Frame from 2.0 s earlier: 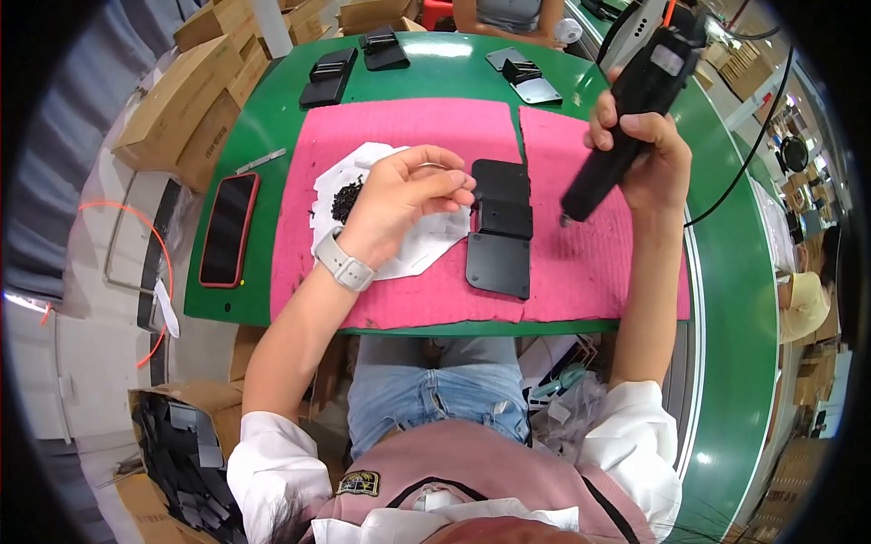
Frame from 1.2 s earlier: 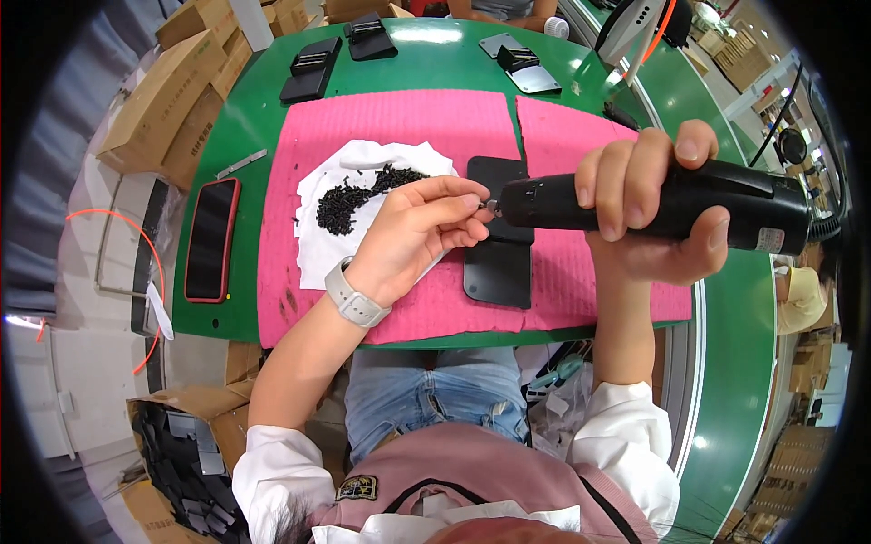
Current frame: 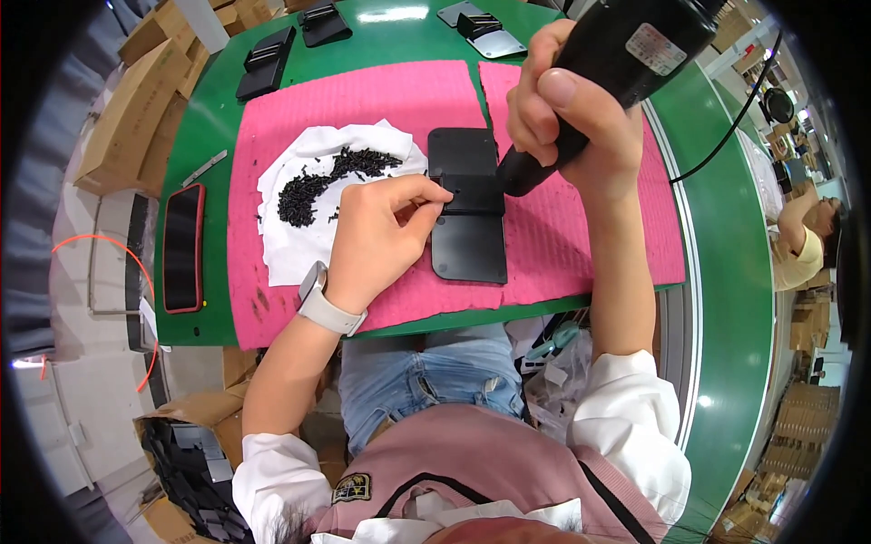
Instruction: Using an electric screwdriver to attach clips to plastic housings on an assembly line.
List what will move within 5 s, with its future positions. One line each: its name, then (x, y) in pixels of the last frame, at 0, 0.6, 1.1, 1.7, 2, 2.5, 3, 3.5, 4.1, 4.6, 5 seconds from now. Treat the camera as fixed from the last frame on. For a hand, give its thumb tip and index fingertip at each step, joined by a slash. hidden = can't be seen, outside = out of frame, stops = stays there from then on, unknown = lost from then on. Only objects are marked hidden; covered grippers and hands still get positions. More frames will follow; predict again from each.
black electric screwdriver: (606, 75) (614, 92) (621, 126) (614, 133) (618, 104) (529, 55) (541, 75) (613, 127) (598, 169) stops
black plastic housing: (467, 207) (467, 207) (467, 207) (467, 207) (467, 207) (464, 213) (469, 216) (338, 298) hidden hidden hidden
left hand: (433, 205)/(442, 198) (434, 209)/(448, 201) (450, 212)/(455, 197) (448, 214)/(447, 192) (440, 188)/(428, 162) (454, 200)/(437, 191) (456, 198)/(440, 192) (364, 278)/(337, 253) outside (286, 401)/(280, 399) (333, 357)/(319, 356)
right hand: (558, 74)/(539, 67) (515, 111)/(520, 88) (694, 95)/(641, 55) (670, 96)/(623, 57) (622, 78)/(585, 48) (450, 76)/(449, 63) (422, 140)/(448, 113) (616, 102)/(619, 88) (358, 92)/(341, 58) (218, 329)/(189, 338) (232, 317)/(214, 323)

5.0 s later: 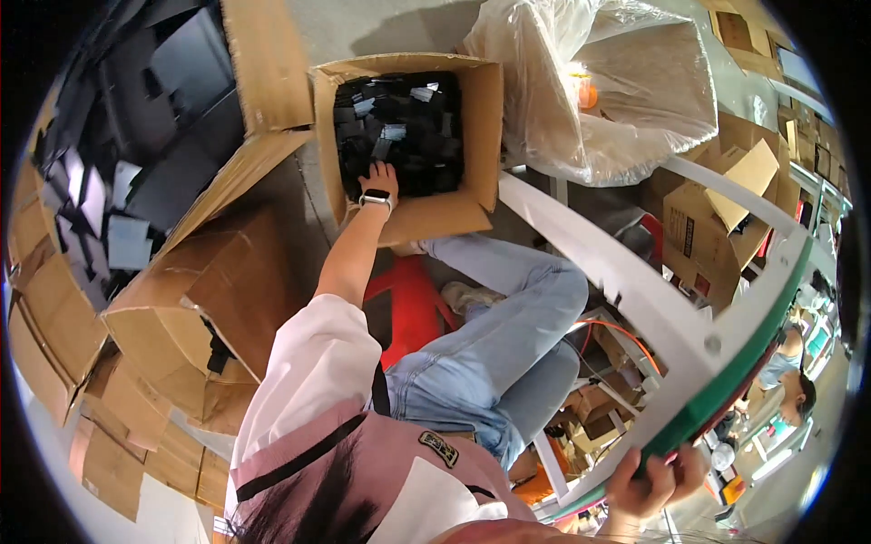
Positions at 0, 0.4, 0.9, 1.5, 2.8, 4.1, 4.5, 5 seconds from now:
bunch of black plastic clips: hidden hidden hidden hidden (791, 343) (684, 425) stops
black plastic clip: hidden hidden hidden hidden hidden (650, 473) (672, 472) (678, 517)
left hand: (393, 191)/(387, 166) (395, 127)/(410, 104) (395, 170)/(413, 135) (388, 174)/(409, 167) (700, 462)/(770, 370) (715, 450)/(719, 442) (694, 464)/(696, 455) (704, 459)/(696, 456)
right hand: (644, 451)/(654, 461) (654, 382)/(664, 387) (647, 375)/(660, 380) (644, 397)/(658, 406) (583, 522)/(597, 540) (646, 459)/(657, 460) (659, 464)/(669, 462) (699, 465)/(709, 464)

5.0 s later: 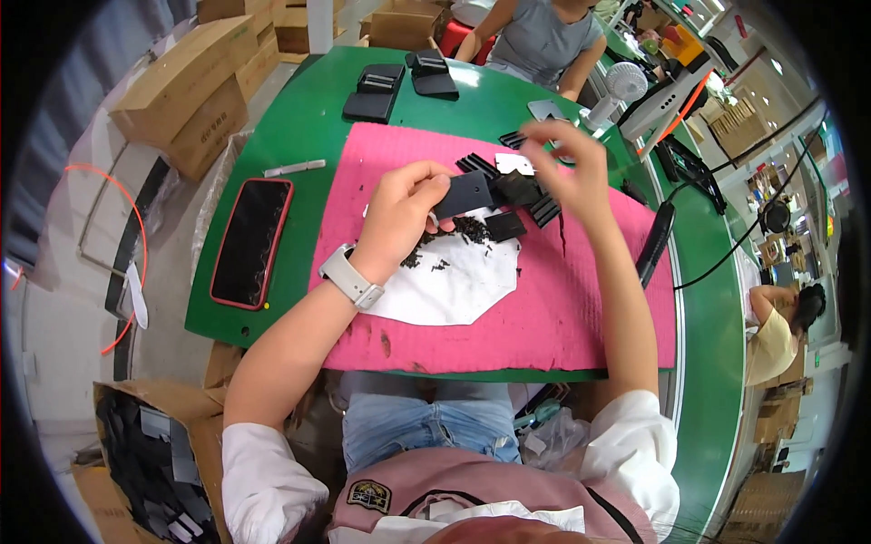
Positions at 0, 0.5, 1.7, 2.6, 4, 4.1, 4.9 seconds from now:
black plastic housing: (547, 116) (554, 129) (456, 194) (456, 222) (457, 214) (457, 214) (505, 246)
black plastic clip: (463, 194) (451, 189) hidden (511, 212) (479, 197) (480, 197) (512, 226)
left hand: (444, 179)/(458, 188) (435, 172)/(441, 180) (459, 191)/(465, 186) (456, 204)/(458, 186) (456, 192)/(451, 172) (455, 190)/(450, 170) (461, 198)/(451, 189)
right hand: (525, 158)/(530, 135) (543, 125)/(558, 131) (509, 195)/(518, 159) (518, 196)/(503, 180) (485, 227)/(495, 196) (487, 224)/(496, 193) (524, 251)/(531, 231)

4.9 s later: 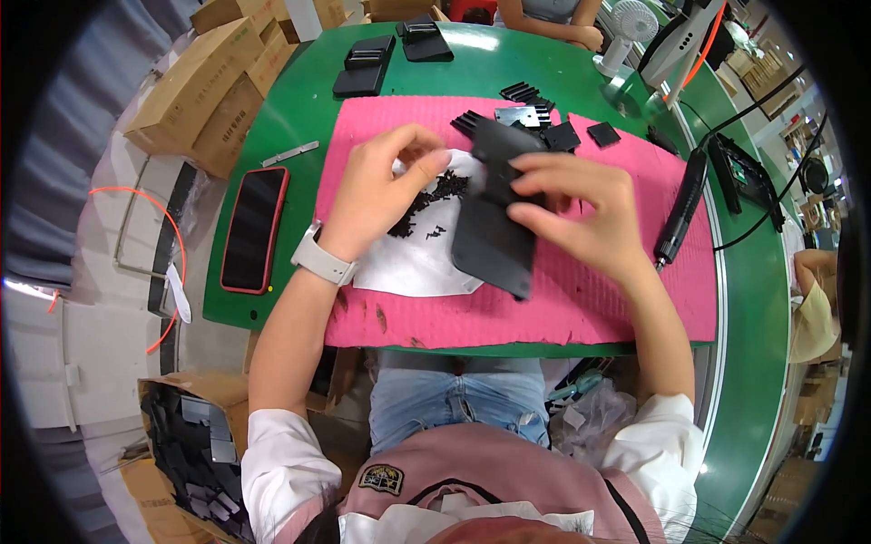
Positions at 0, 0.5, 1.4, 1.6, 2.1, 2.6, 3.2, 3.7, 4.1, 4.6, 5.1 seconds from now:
black electric screwdriver: (682, 207) (682, 207) (695, 177) (734, 176) (721, 211) (705, 223) (697, 217) (693, 191) (664, 176) (655, 187) (676, 216)
black plastic housing: (501, 207) (530, 268) (530, 268) (530, 268) (530, 268) (530, 268) (530, 268) (530, 268) (526, 281) (530, 282) (532, 276)
black plastic clip: (506, 184) (540, 261) stops
left hand: (447, 158)/(439, 150) (426, 192)/(421, 187) (425, 147)/(426, 160) (453, 137)/(467, 155) (517, 205)/(529, 217) (534, 237)/(539, 238) (523, 256)/(527, 244) (517, 233)/(493, 217) (511, 253)/(501, 229) (513, 250)/(504, 230) (477, 163)/(514, 188)
right hand: (524, 211)/(529, 187) (589, 242)/(595, 223) (691, 159)/(670, 127) (731, 157)/(692, 86) (771, 213)/(741, 129) (770, 223)/(747, 159) (741, 196)/(708, 141) (674, 171)/(641, 122) (557, 212)/(569, 159) (541, 218)/(565, 180) (732, 205)/(705, 141)

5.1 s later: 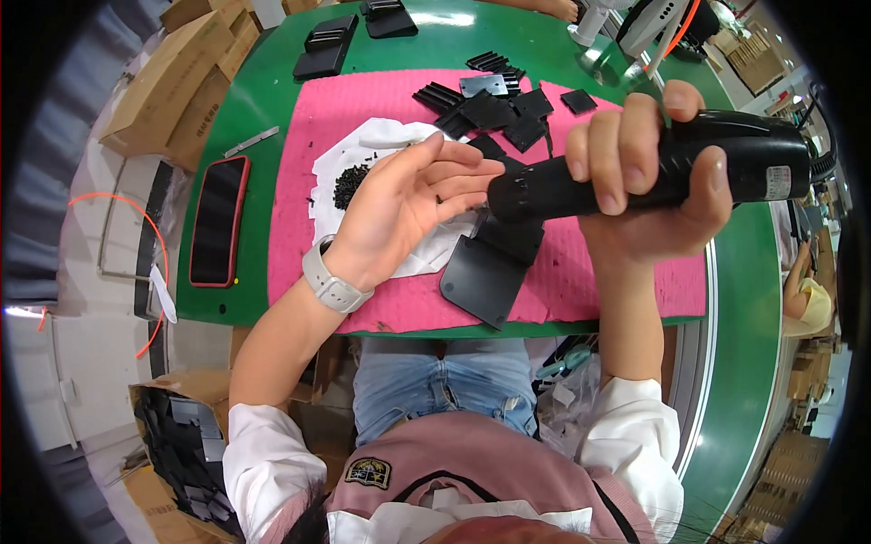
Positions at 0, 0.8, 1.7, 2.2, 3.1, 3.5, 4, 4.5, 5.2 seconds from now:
black electric screwdriver: (653, 169) (668, 161) (700, 170) (680, 161) (701, 153) (627, 113) (629, 85) (639, 135) (639, 135)
black plastic housing: (497, 252) (497, 252) (504, 241) (500, 244) (476, 243) hidden hidden hidden hidden
black plastic housing: (325, 46) (325, 46) (325, 46) (325, 46) (325, 46) (325, 46) (325, 46) (325, 46) (324, 15)
left hand: (432, 131)/(476, 156) (486, 204)/(491, 198) (500, 263)/(510, 203) (495, 254)/(505, 207) (481, 280)/(470, 229) (229, 516)/(226, 524) (235, 504)/(230, 503) (299, 59)/(258, 61) (322, 33)/(319, 32)
right hand: (721, 159)/(683, 85) (744, 145)/(712, 91) (732, 175)/(674, 109) (652, 208)/(617, 144) (735, 127)/(694, 72) (610, 97)/(619, 97) (609, 98)/(636, 69) (497, 126)/(471, 83) (516, 111)/(515, 93)

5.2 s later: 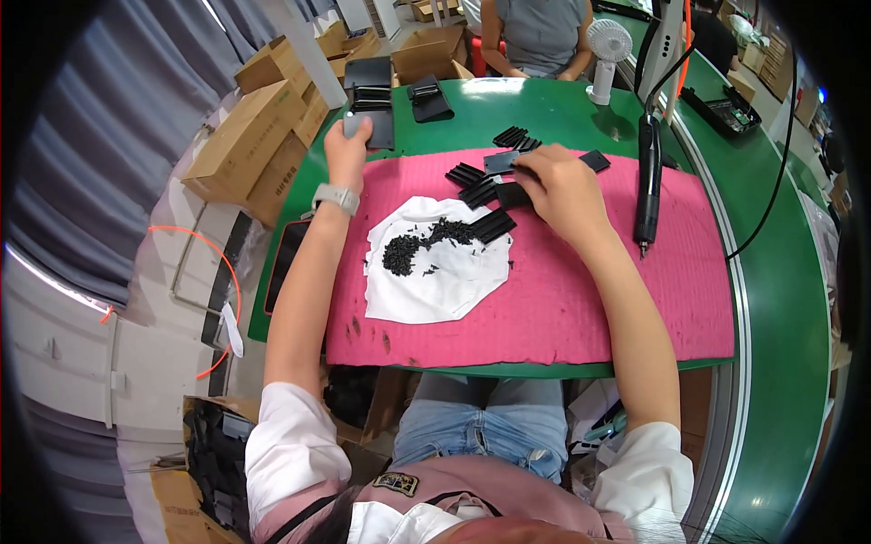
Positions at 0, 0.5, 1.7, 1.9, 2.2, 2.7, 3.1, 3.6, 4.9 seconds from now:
black electric screwdriver: (648, 181) (648, 181) (648, 181) (648, 181) (648, 181) (648, 181) (648, 181) (650, 177) (574, 189)
black plastic housing: (369, 105) (473, 212) (456, 228) (477, 251) (483, 273) (508, 279) stops
black plastic clip: (502, 162) (494, 198) (462, 224) (480, 244) (488, 275) (515, 271) stops
left hand: (369, 120)/(367, 119) (456, 216)/(462, 178) (452, 227)/(455, 188) (472, 252)/(483, 210) (492, 280)/(498, 233) (414, 246)/(407, 240) (416, 230)/(414, 226) (430, 232)/(423, 226) (486, 273)/(479, 259)
right hand: (524, 179)/(522, 163) (497, 177)/(478, 182) (471, 222)/(489, 172) (486, 246)/(502, 219) (498, 266)/(514, 253) (534, 256)/(560, 273) (637, 170)/(657, 176) (635, 172)/(662, 172) (642, 117)/(584, 99)

